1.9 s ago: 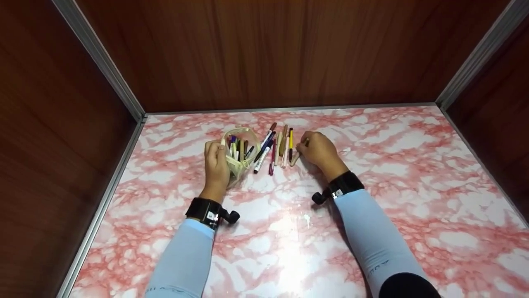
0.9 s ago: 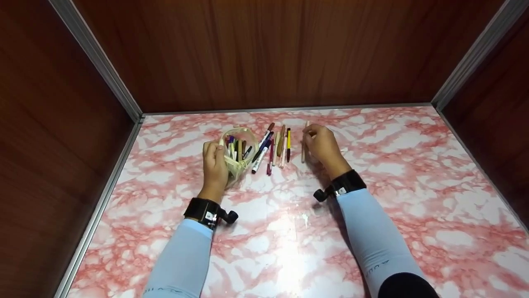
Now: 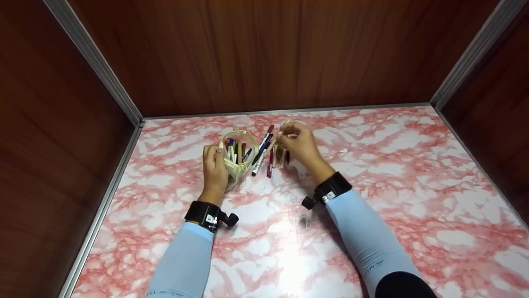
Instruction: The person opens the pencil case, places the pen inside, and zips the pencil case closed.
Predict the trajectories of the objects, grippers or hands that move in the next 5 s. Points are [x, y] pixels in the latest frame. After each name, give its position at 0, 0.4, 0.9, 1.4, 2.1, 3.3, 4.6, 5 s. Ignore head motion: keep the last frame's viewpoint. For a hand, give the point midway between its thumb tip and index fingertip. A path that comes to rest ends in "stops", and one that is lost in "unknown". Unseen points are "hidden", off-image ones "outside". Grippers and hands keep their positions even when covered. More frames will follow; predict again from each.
beige pen with grey tip: [277, 137] [253, 147] [244, 155] hidden hidden hidden hidden hidden
yellow and black pen: [288, 154] [288, 154] [288, 154] [287, 146] [293, 147] [303, 154] [268, 137] [254, 143]
right hand: [283, 131] [259, 135] [244, 140] [286, 139] [295, 145] [308, 147] [272, 135] [256, 142]

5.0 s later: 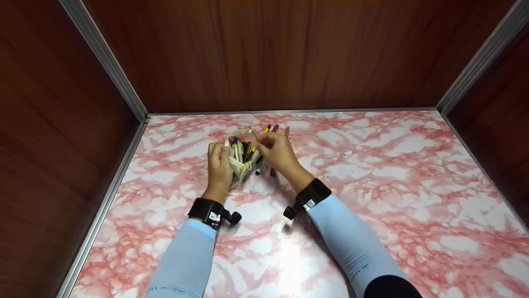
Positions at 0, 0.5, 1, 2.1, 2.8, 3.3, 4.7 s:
yellow and black pen: [259, 142] [245, 152] [249, 151] stops
pale pink pen: [288, 153] [288, 153] hidden [295, 151] [297, 147] [289, 139] [240, 152]
right hand: [261, 141] [249, 156] [276, 144] [300, 148] [301, 138] [289, 131] [254, 146]

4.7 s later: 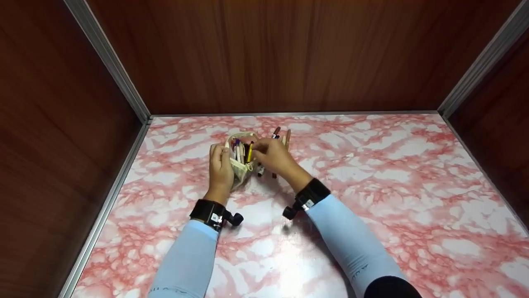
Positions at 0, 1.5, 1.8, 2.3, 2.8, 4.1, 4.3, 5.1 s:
tan brown pen: [288, 141] [295, 148] [303, 149] [306, 146] [297, 137] [251, 152] stops
right hand: [256, 148] [295, 153] [305, 150] [306, 138] [301, 132] [249, 145] [260, 147] [287, 154]

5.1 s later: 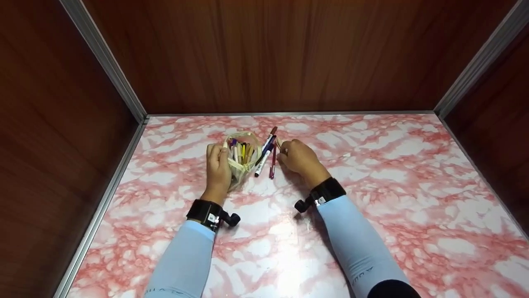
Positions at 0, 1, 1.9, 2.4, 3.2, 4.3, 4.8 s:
cream pen: [279, 148] [293, 148] [267, 140] [252, 148] [251, 154] stops
magenta pen: [273, 161] [273, 161] [273, 161] [272, 163] [272, 164] [289, 151] [286, 145]
right hand: [284, 153] [298, 145] [272, 141] [253, 152] [268, 151] [292, 151] [288, 143]

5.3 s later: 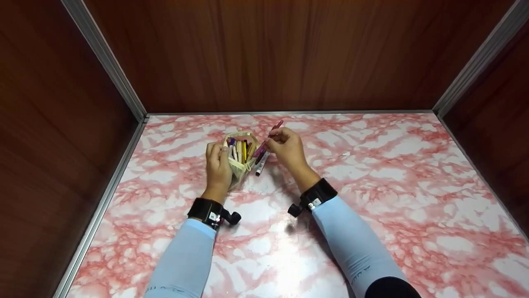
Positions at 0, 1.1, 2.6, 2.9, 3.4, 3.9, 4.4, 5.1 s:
magenta pen: [268, 139] [232, 151] stops
white marker with black cap: [263, 163] hidden [289, 153] [291, 154] [286, 142] [265, 138] [247, 146] [245, 153]
right hand: [272, 136] [247, 153] [290, 151] [292, 151] [289, 139] [268, 135] [249, 149] [245, 154]

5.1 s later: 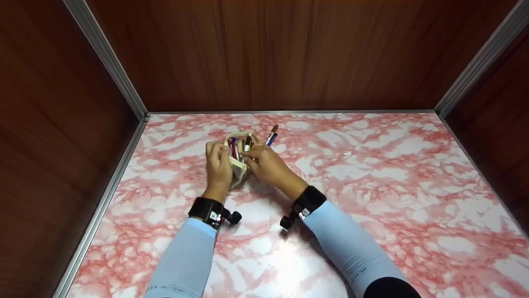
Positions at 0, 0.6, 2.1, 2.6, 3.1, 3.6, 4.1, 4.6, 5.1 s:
white marker with black cap: [246, 152] [235, 153] stops
blue-purple pen with black grip: [272, 141] [267, 149] [288, 153] [290, 154] [284, 146] [273, 134] [251, 145] [246, 153] [245, 152]
right hand: [246, 154] [262, 148] [287, 153] [290, 154] [287, 145] [274, 134] [252, 151] [248, 152] [267, 141]

